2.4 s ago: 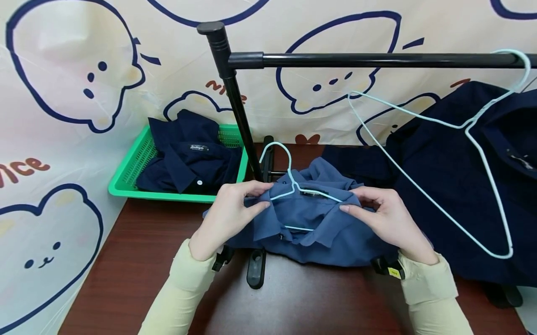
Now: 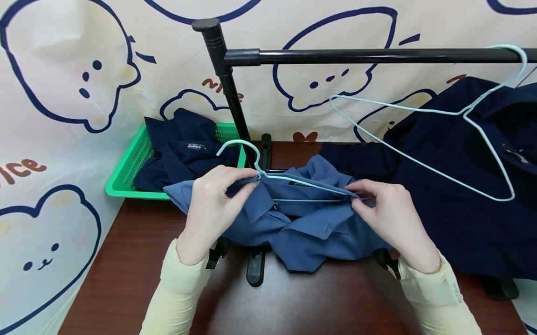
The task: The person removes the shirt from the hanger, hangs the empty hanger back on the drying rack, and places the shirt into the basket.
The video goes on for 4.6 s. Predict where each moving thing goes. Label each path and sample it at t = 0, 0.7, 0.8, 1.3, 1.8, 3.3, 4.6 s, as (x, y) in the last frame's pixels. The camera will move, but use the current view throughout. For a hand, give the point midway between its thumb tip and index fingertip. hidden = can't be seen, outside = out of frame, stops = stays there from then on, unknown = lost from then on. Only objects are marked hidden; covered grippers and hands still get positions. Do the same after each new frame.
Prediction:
steel-blue collared shirt: (298, 217) (294, 214) (294, 214) (293, 214) (290, 215) (296, 227) (307, 224)
mint green wire hanger: (262, 188) (252, 179) (251, 178) (244, 173) (251, 172) (318, 198) (437, 176)
left hand: (250, 177) (242, 164) (240, 161) (229, 154) (232, 158) (281, 194) (270, 167)
right hand: (346, 193) (344, 194) (346, 193) (337, 197) (334, 187) (311, 178) (444, 148)

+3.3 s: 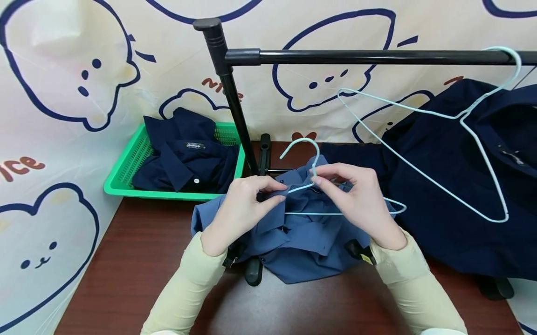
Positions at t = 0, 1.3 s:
steel-blue collared shirt: (295, 226) (306, 223)
mint green wire hanger: (317, 197) (434, 176)
left hand: (280, 193) (269, 166)
right hand: (310, 177) (441, 148)

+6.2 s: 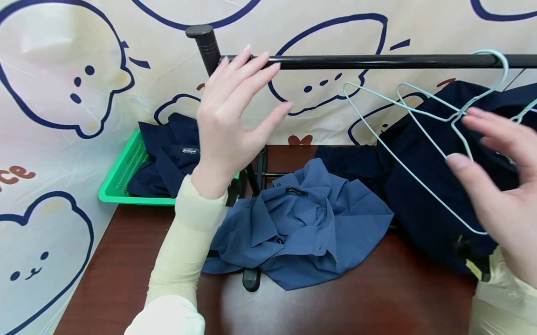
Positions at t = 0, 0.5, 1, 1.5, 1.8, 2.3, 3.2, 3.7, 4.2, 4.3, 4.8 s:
steel-blue collared shirt: (302, 226) (302, 226) (298, 225) (293, 225) (288, 226) (284, 215) (135, 121) (183, 164) (182, 174) (182, 173) (184, 167)
left hand: (279, 87) (287, 188) (274, 225) (266, 234) (267, 233) (252, 216) (100, 138) (150, 154) (169, 173) (168, 173) (150, 151)
right hand: (445, 141) (338, 193) (309, 210) (302, 206) (293, 213) (283, 214) (186, 145) (195, 152) (196, 171) (197, 173) (198, 150)

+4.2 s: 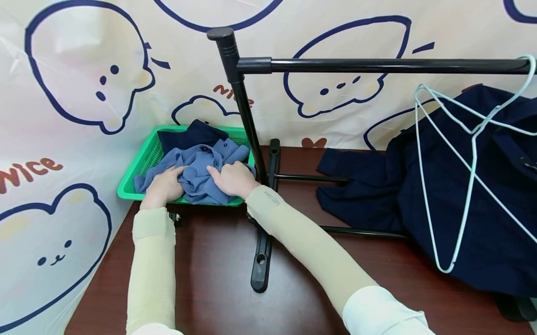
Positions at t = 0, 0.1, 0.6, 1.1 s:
left hand: (183, 171) (182, 170) (167, 149) unknown
right hand: (210, 170) (211, 172) (212, 149) unknown

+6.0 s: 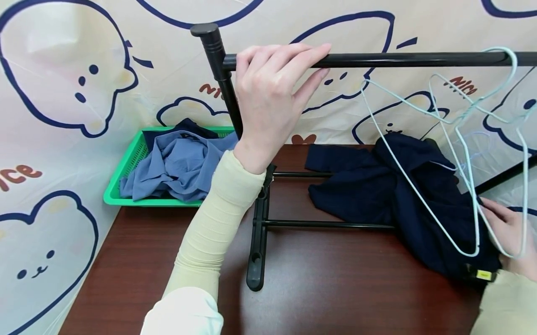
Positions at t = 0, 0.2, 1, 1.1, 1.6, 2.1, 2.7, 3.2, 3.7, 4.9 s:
navy shirt: (415, 197) (398, 193) (342, 205) (343, 206) (339, 208) (320, 216) (294, 225) stops
lavender wire hanger: (461, 177) (438, 174) (344, 186) (346, 188) (350, 190) (332, 194) (284, 201) (282, 200) (288, 198) (278, 206)
left hand: (324, 55) (324, 55) (318, 73) (317, 104) (313, 188) (296, 192) (245, 198) (250, 205) (247, 207) (262, 199)
right hand: (471, 199) (449, 188) (361, 184) (365, 184) (371, 185) (352, 186) (313, 198) (312, 194) (320, 191) (301, 199)

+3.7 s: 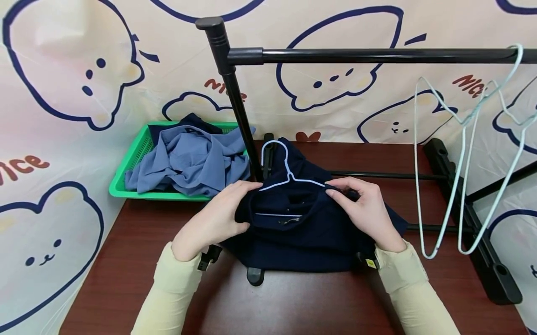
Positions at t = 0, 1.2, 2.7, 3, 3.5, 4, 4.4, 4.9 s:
navy shirt: (298, 223) (294, 223) (291, 216) (291, 212) (294, 216) (295, 223) (294, 228) (298, 225)
lavender wire hanger: (290, 195) (280, 202) (245, 182) (240, 177) (254, 175) (288, 196) (306, 210) (341, 207)
left hand: (250, 203) (265, 195) (230, 166) (223, 161) (229, 164) (271, 184) (289, 197) (285, 195)
right hand: (323, 188) (304, 196) (338, 225) (341, 226) (343, 187) (329, 179) (310, 189) (333, 186)

